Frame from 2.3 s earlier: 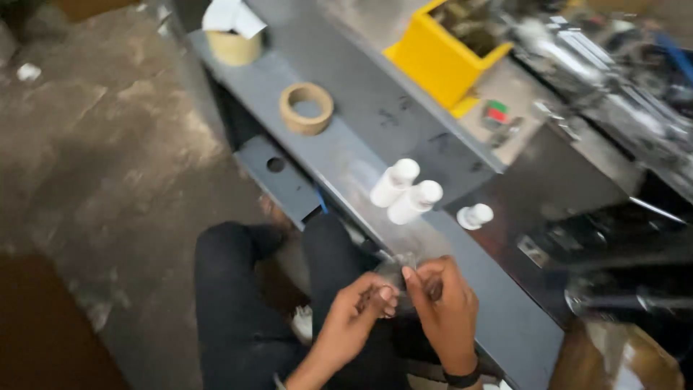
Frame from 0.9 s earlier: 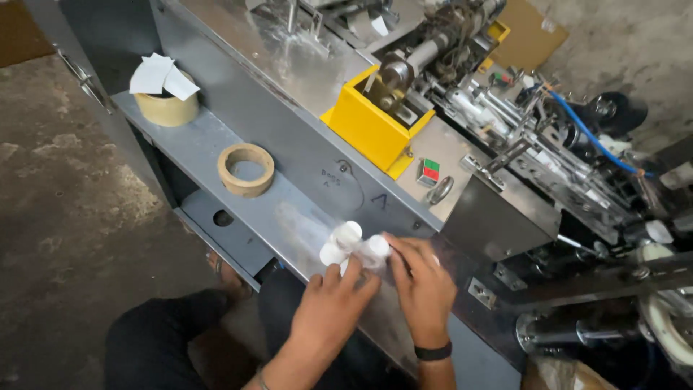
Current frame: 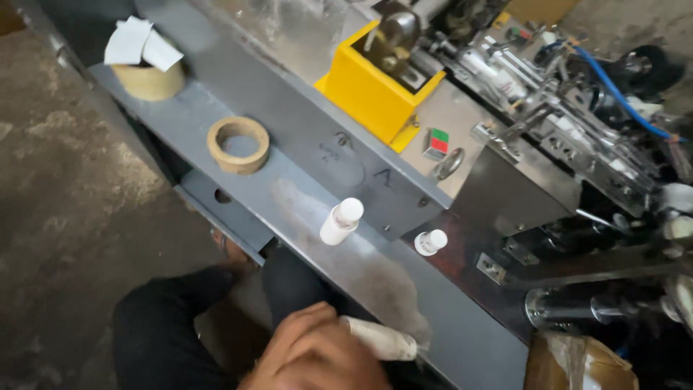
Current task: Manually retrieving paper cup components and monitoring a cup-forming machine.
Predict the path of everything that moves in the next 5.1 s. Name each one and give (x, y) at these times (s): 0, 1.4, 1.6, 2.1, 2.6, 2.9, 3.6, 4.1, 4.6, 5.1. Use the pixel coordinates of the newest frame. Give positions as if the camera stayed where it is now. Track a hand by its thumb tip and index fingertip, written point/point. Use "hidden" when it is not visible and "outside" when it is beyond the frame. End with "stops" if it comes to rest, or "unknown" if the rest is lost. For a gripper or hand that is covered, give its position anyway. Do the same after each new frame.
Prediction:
stack of white paper cups: (376, 339) (213, 383) (285, 357) outside (267, 374) (227, 363) hidden hidden hidden hidden
clear plastic sleeve: (381, 340) hidden (292, 350) outside (271, 382) (237, 366) hidden hidden hidden hidden
left hand: (340, 340)/(330, 326) (296, 354)/(291, 345) (301, 365)/(284, 336) (259, 340)/(297, 339) (264, 332)/(268, 329) (237, 340)/(248, 329) (237, 300)/(257, 304) (246, 300)/(255, 293) (235, 291)/(246, 283) (233, 287)/(246, 283)
right hand: (293, 383)/(298, 374) (280, 359)/(275, 328) (311, 339)/(306, 339) (309, 339)/(296, 336) (350, 305)/(349, 297) (410, 331)/(410, 320) (219, 342)/(219, 332) (211, 290)/(211, 287) (216, 288)/(217, 283) (211, 285)/(211, 285)

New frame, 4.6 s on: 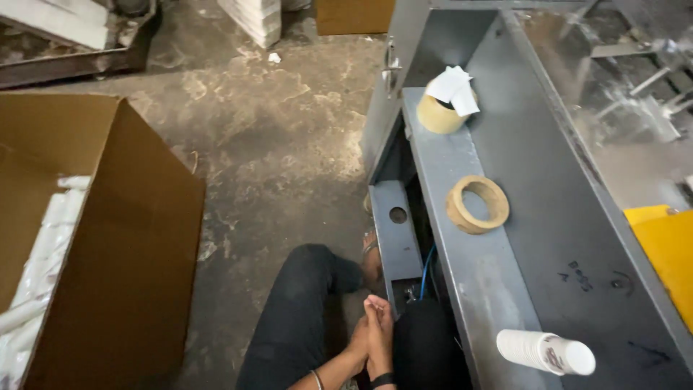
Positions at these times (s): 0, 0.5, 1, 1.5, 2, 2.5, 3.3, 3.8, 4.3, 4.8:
left hand: (377, 317)/(389, 317) (378, 312)/(388, 317) (378, 311)/(386, 309) (377, 308)/(384, 314) (380, 308)/(384, 316) (375, 307)/(381, 318) (374, 303)/(374, 310) (377, 311)/(381, 309) (374, 302)/(375, 311) (377, 300)/(384, 306)

